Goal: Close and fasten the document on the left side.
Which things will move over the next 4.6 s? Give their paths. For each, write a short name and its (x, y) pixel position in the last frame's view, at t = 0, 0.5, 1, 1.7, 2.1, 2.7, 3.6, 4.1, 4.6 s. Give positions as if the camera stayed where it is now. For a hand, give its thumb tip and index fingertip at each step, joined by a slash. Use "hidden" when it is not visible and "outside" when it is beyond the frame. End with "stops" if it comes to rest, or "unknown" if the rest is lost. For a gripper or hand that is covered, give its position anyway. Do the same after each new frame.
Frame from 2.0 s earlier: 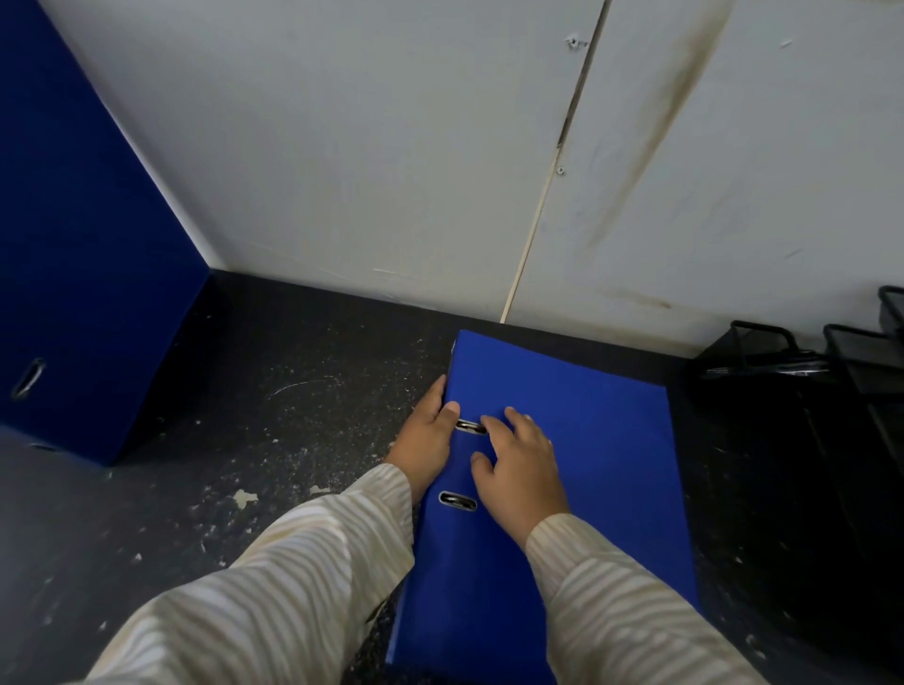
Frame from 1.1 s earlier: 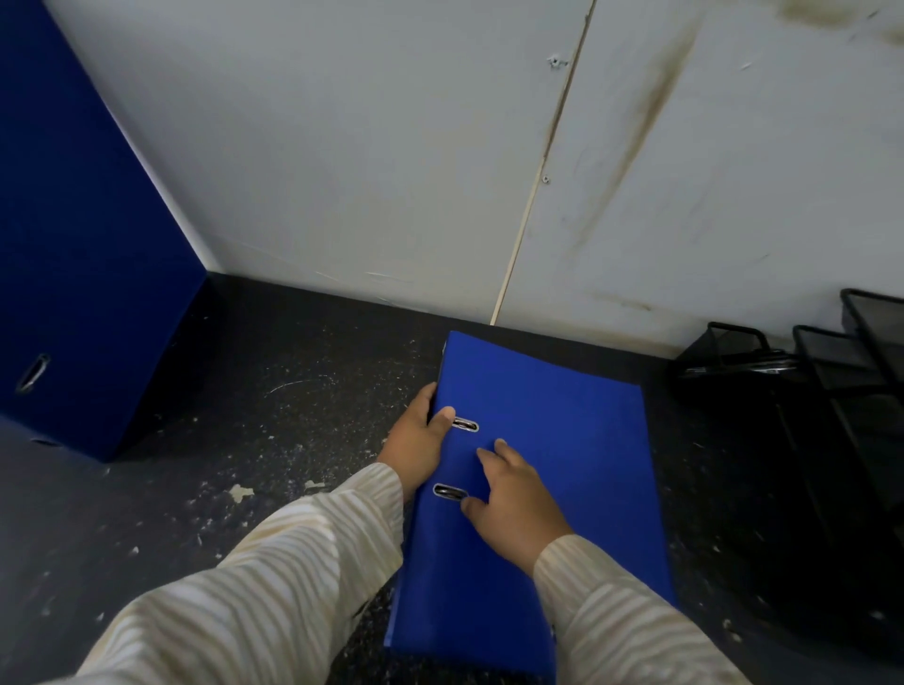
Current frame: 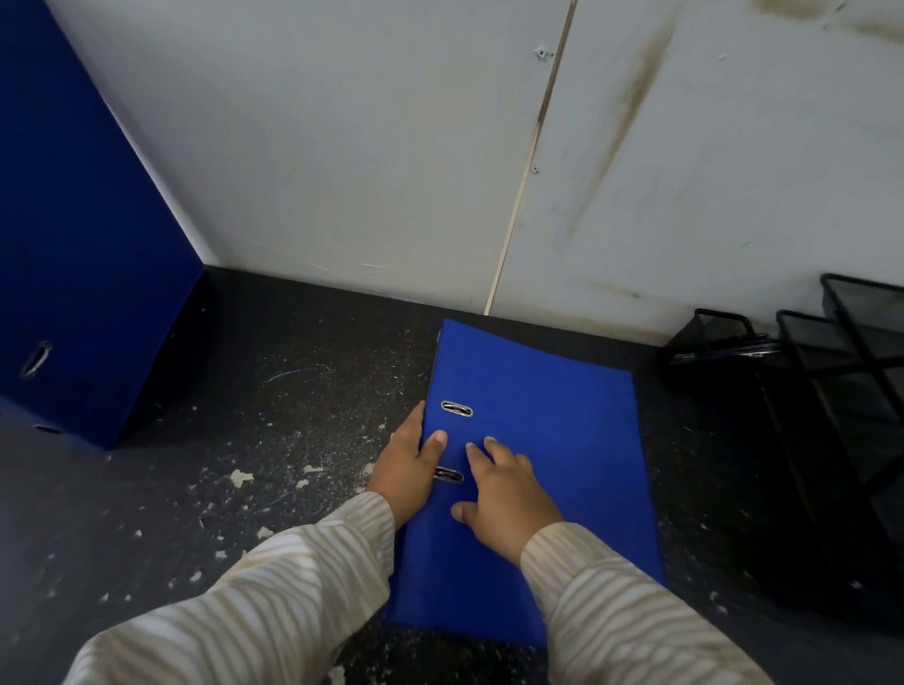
left hand: (441, 430)/(441, 397) (439, 430)/(422, 398) (474, 468)/(434, 416) (471, 465)/(439, 424) (463, 463)/(440, 426) (483, 400)/(428, 388) (474, 399)/(431, 388) (466, 395)/(441, 391) (473, 468)/(446, 416)
right hand: (452, 498)/(468, 433) (453, 495)/(468, 433) (454, 496)/(486, 440) (455, 493)/(484, 441) (462, 483)/(483, 452) (474, 436)/(479, 411) (472, 434)/(485, 401) (474, 430)/(487, 399) (457, 492)/(486, 433)

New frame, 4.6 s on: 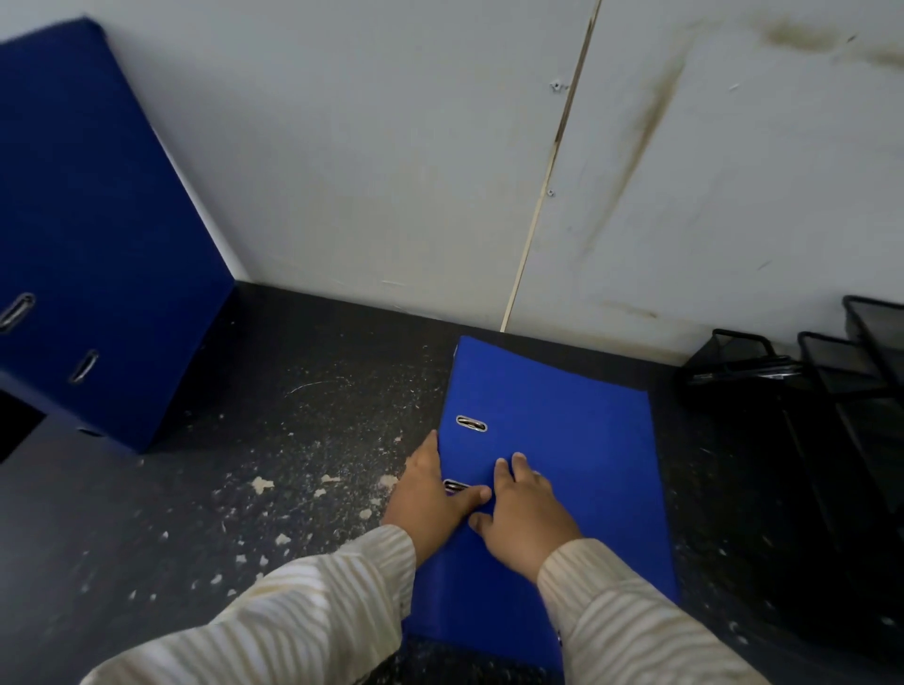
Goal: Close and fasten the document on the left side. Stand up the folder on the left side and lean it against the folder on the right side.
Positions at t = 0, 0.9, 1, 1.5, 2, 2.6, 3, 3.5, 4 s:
blue binder with white spine label: (547, 497) (548, 500) (547, 501) (544, 504) (553, 502) (558, 518) (566, 538) (515, 529) (507, 563)
left hand: (486, 483)/(460, 430) (464, 492)/(447, 470) (458, 501)/(436, 486) (471, 485)/(451, 500) (481, 476)/(486, 493) (476, 511)/(475, 510) (471, 571)/(457, 521) (415, 616)/(397, 519) outside/(388, 535)
right hand: (469, 506)/(500, 449) (479, 531)/(512, 482) (478, 544)/(511, 493) (475, 552)/(506, 501) (495, 549)/(520, 499) (481, 548)/(513, 491) (418, 612)/(504, 509) (365, 642)/(467, 531) (358, 680)/(471, 607)

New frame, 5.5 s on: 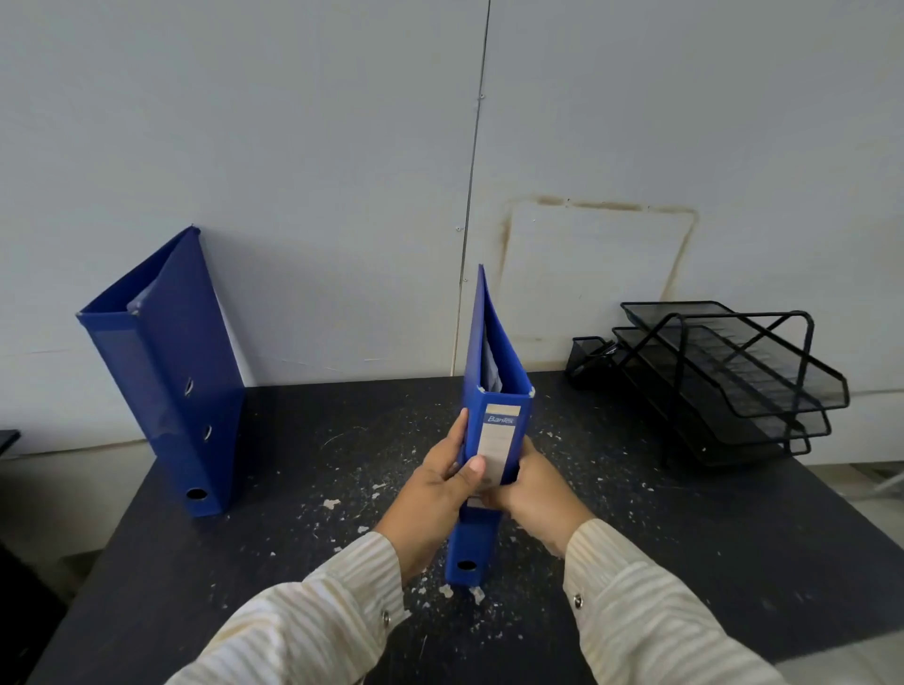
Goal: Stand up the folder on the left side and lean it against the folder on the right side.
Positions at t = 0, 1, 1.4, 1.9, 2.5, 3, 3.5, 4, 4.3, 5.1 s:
blue binder with white spine label: (490, 431) (464, 418) (440, 404) (353, 392) (241, 385) (226, 389) (214, 388) (175, 383) stops
plain blue binder: (172, 370) (172, 370) (172, 370) (172, 370) (172, 370) (172, 370) (172, 370) (172, 370) (172, 370) (194, 368)
left hand: (485, 459)/(473, 408) (478, 487)/(466, 438) (460, 463)/(437, 414) (377, 454)/(347, 404) (252, 450)/(237, 400) (230, 451)/(213, 397) (219, 447)/(203, 391) (174, 393)/(165, 346) (162, 370)/(130, 312) (146, 329)/(154, 321)
right hand: (475, 500)/(474, 432) (454, 491)/(464, 420) (442, 475)/(440, 403) (363, 463)/(357, 390) (235, 461)/(249, 390) (213, 467)/(230, 395) (202, 452)/(207, 389) (184, 386)/(170, 302) (174, 383)/(165, 329) (179, 380)/(165, 342)

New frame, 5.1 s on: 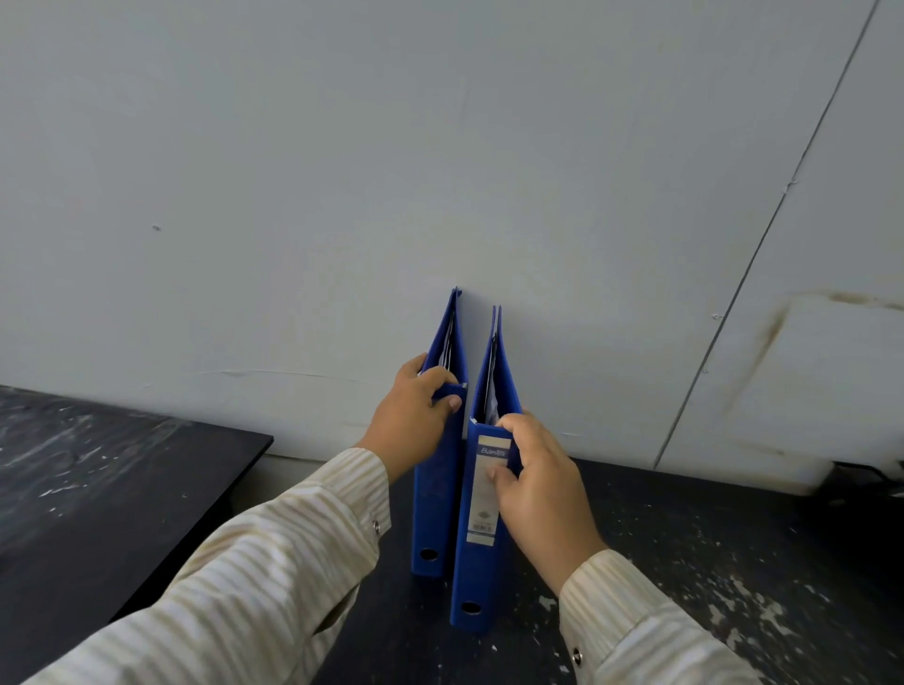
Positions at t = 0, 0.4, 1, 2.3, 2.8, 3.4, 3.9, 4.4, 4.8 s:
blue binder with white spine label: (489, 466) (488, 444) (485, 435) stops
left hand: (453, 397)/(458, 389) (452, 395)/(457, 391) (453, 395)/(457, 392) (456, 394)/(458, 392) (461, 414)/(450, 386) stops
right hand: (493, 462)/(490, 421) (496, 437)/(497, 401) (491, 421)/(491, 395) (492, 417)/(491, 391) stops

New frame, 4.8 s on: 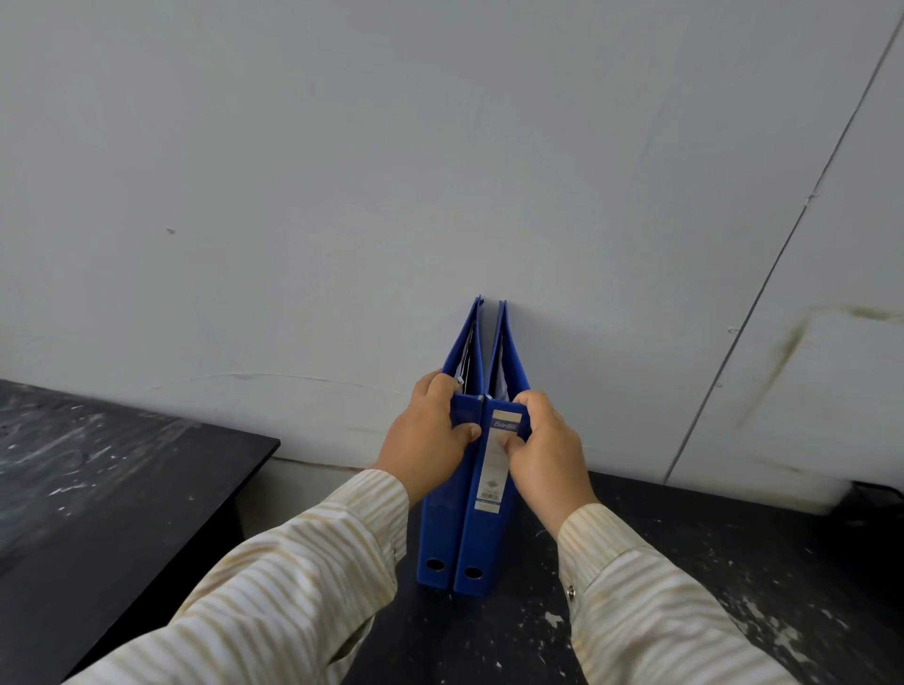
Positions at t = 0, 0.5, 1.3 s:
left hand: (475, 421)/(459, 400) (474, 423)/(457, 378) (473, 417)/(445, 358)
right hand: (504, 426)/(507, 406) (502, 427)/(504, 402) (500, 426)/(518, 376)

